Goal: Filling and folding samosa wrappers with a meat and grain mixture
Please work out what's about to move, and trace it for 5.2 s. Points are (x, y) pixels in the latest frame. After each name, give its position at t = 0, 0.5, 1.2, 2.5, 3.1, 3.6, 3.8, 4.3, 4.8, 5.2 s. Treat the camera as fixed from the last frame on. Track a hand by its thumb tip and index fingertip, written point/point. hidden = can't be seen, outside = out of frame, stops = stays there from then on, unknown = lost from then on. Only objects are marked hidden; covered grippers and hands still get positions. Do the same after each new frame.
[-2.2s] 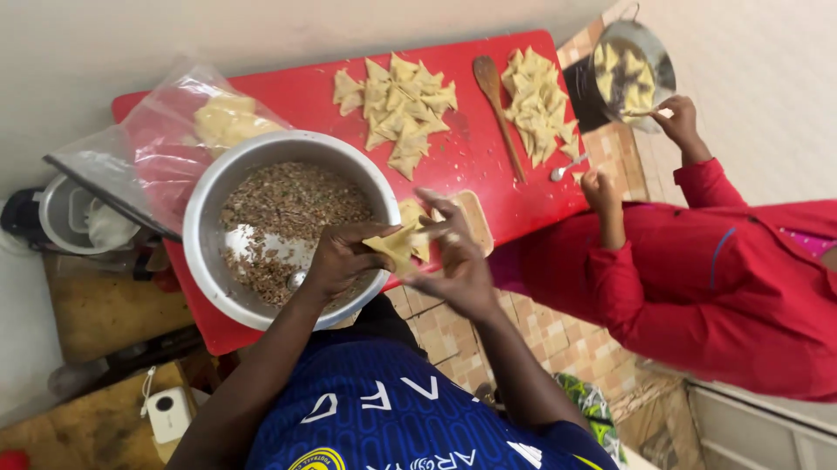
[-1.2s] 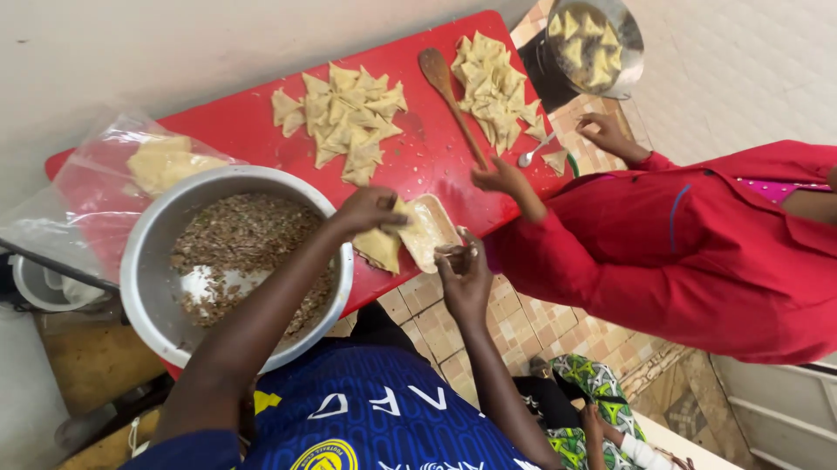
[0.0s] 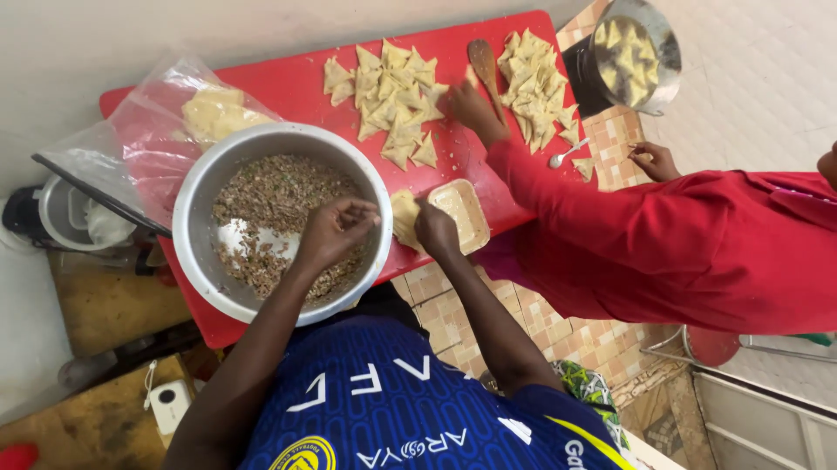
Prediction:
samosa pastry wrapper: (405, 215) (392, 217) (340, 233) (204, 248) (261, 238) (223, 249) (212, 249) (267, 243) (282, 220) (278, 221)
metal filling spoon: hidden hidden hidden (303, 267) (272, 192) (309, 253) (277, 241) hidden hidden hidden
left hand: (373, 222)/(374, 207) (380, 231)/(384, 198) (341, 248)/(350, 192) (228, 273)/(185, 213) (278, 266)/(262, 211) (240, 281)/(214, 226) (236, 277)/(202, 224) (277, 278)/(266, 222) (306, 252)/(293, 234) (308, 248)/(308, 234)
right hand: (421, 217)/(416, 199) (421, 193)/(426, 185) (348, 211)/(348, 185) (324, 272)/(325, 271) (311, 218)/(315, 222) (333, 255)/(336, 250) (323, 237)/(333, 240) (278, 234)/(304, 221) (328, 233)/(319, 228) (305, 250)/(270, 214)

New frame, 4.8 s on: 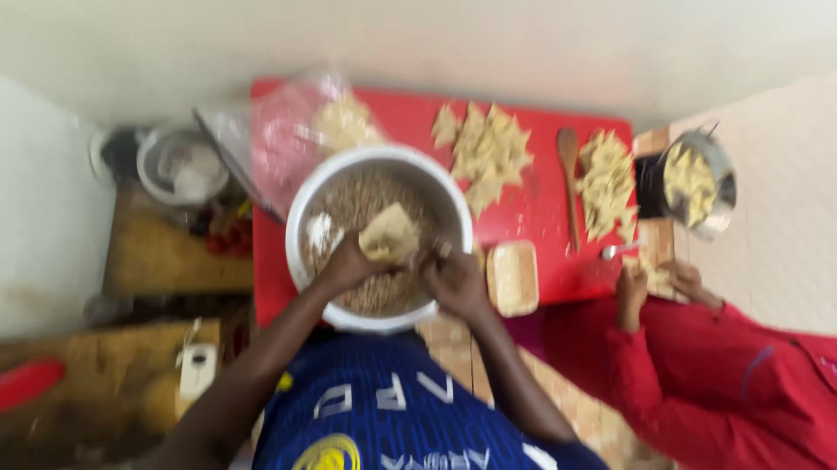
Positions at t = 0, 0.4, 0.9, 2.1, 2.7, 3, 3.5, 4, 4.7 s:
samosa pastry wrapper: (388, 235) (399, 237) (409, 254) (452, 245) (490, 272) (458, 231) (500, 265) (511, 205) hidden
samosa pastry wrapper: hidden hidden hidden hidden hidden hidden hidden (472, 249) (503, 213)
left hand: (403, 270)/(391, 250) (411, 268)/(412, 255) (419, 264)/(431, 256) (462, 255)/(465, 240) (489, 283)/(500, 254) (452, 230)/(453, 219) (497, 272)/(497, 258) (516, 214)/(519, 200) (480, 241)/(478, 206)
right hand: (434, 260)/(430, 254) (421, 269)/(407, 230) (419, 266)/(427, 250) (490, 305)/(495, 298) (511, 293)/(530, 274) (467, 258)/(475, 256) (498, 289)/(525, 270) (471, 262)/(474, 248) (503, 228)/(516, 219)

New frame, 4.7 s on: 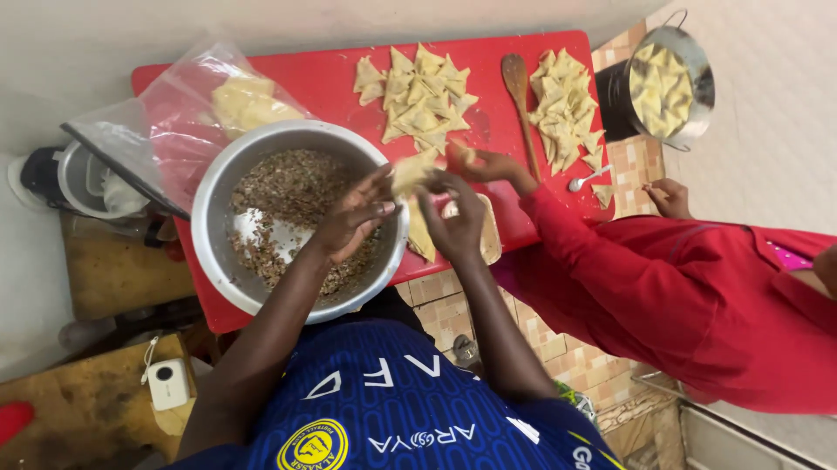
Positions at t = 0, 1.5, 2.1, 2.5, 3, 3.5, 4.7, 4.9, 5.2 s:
samosa pastry wrapper: (413, 172) (332, 239) (324, 230) (322, 237) (304, 236) (282, 238) (230, 230) (263, 225) (278, 231)
metal filling spoon: hidden hidden hidden hidden hidden hidden (312, 241) (290, 216) (300, 188)
left hand: (391, 209)/(390, 168) (313, 245)/(311, 215) (307, 247)/(310, 232) (307, 235)/(305, 215) (309, 231)/(308, 193) (305, 280)/(283, 204) (252, 256)/(216, 195) (277, 256)/(252, 194) (290, 264)/(274, 196)
right hand: (415, 189)/(426, 177) (345, 228)/(348, 211) (348, 200)/(324, 227) (325, 231)/(329, 211) (298, 220)/(299, 206) (298, 188)/(297, 181) (326, 254)/(328, 249) (321, 233)/(315, 216) (327, 212)/(328, 203)

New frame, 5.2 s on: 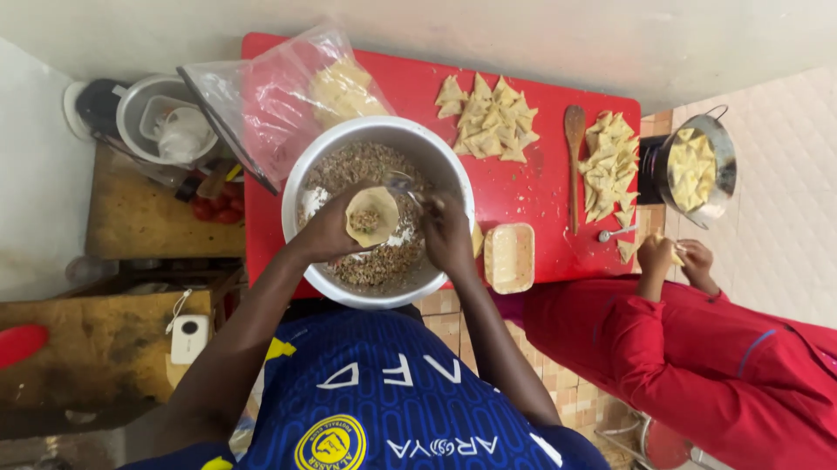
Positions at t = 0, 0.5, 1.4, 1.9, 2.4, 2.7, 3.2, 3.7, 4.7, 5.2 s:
samosa pastry wrapper: (371, 217) (373, 228) (389, 224) (428, 239) (458, 242) (466, 232) (448, 233) (454, 231) (480, 183) (488, 167)
samosa pastry wrapper: hidden hidden hidden hidden hidden hidden hidden hidden (468, 231) (520, 195)
left hand: (377, 250)/(378, 184) (384, 257)/(385, 212) (403, 244)/(408, 234) (459, 256)/(469, 245) (467, 242)/(467, 229) (478, 237)/(478, 222) (467, 246)/(471, 226) (463, 242)/(463, 223) (509, 201)/(507, 180) (493, 217)/(495, 204)
right hand: (419, 210)/(420, 202) (390, 205)/(404, 193) (407, 235)/(428, 209) (451, 258)/(455, 242) (508, 273)/(521, 262) (489, 284)/(497, 271) (521, 263)/(543, 258) (459, 263)/(482, 241) (465, 260)/(472, 241) (525, 213)/(527, 202)

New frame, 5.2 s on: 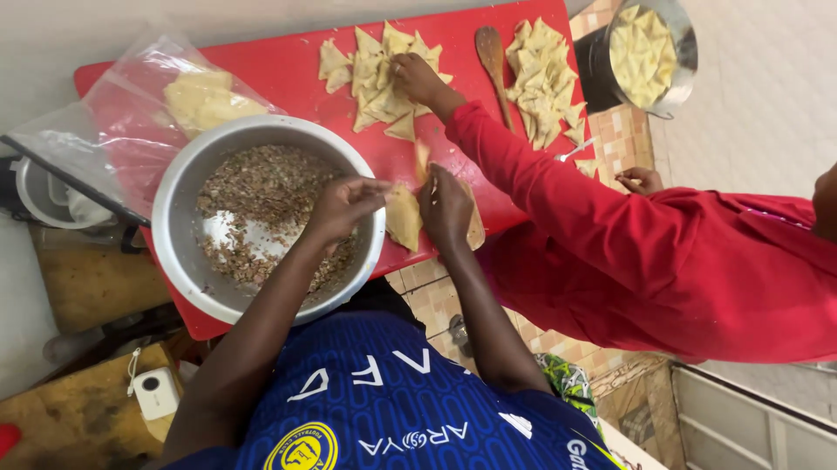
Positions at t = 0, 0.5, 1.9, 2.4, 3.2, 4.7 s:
samosa pastry wrapper: (421, 162) (371, 215) (178, 245) (152, 224) (232, 241) (185, 244)
metal filling spoon: hidden hidden (289, 266) (276, 258) (274, 203) (275, 238)
left hand: (389, 199)/(391, 182) (354, 231)/(354, 186) (207, 262)/(148, 233) (180, 237)/(134, 214) (252, 268)/(212, 210) (215, 258)/(184, 237)
right hand: (432, 180)/(430, 167) (386, 208)/(397, 186) (312, 256)/(314, 252) (294, 257)/(290, 253) (320, 214)/(325, 209) (281, 224)/(278, 210)

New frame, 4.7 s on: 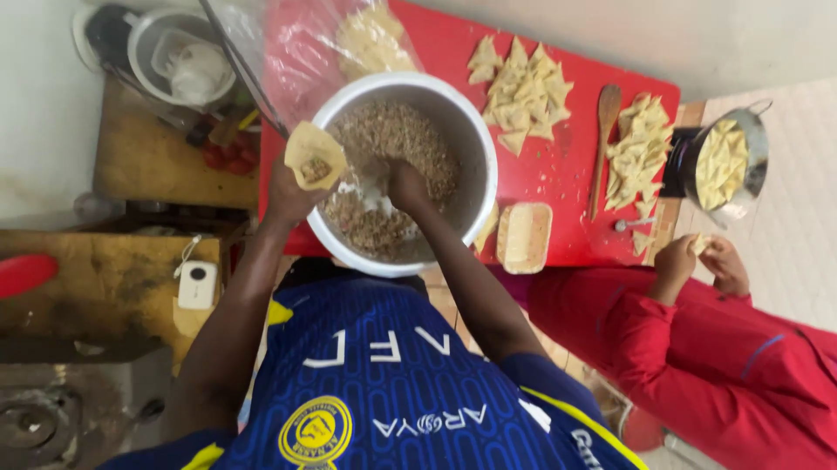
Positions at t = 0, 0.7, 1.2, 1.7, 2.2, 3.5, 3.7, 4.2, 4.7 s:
samosa pastry wrapper: (314, 157) (391, 197) (445, 188) (460, 192) (511, 220) (529, 232) (545, 239) (537, 217) (544, 144)
metal filling spoon: (374, 185) (403, 208) (431, 230) hidden hidden hidden hidden hidden hidden
left hand: (337, 181)/(316, 151) (392, 231)/(389, 176) (443, 224)/(436, 198) (442, 210)/(452, 202) (497, 185)/(511, 180) (498, 246)/(512, 210) (506, 242)/(514, 209) (519, 234)/(522, 222) (527, 189)/(536, 170)
right hand: (380, 176)/(379, 162) (433, 178)/(435, 137) (461, 229)/(467, 187) (461, 205)/(499, 179) (486, 224)/(504, 207) (548, 255)/(566, 248) (509, 259)/(540, 228) (510, 235)/(540, 228) (475, 238)/(483, 220)

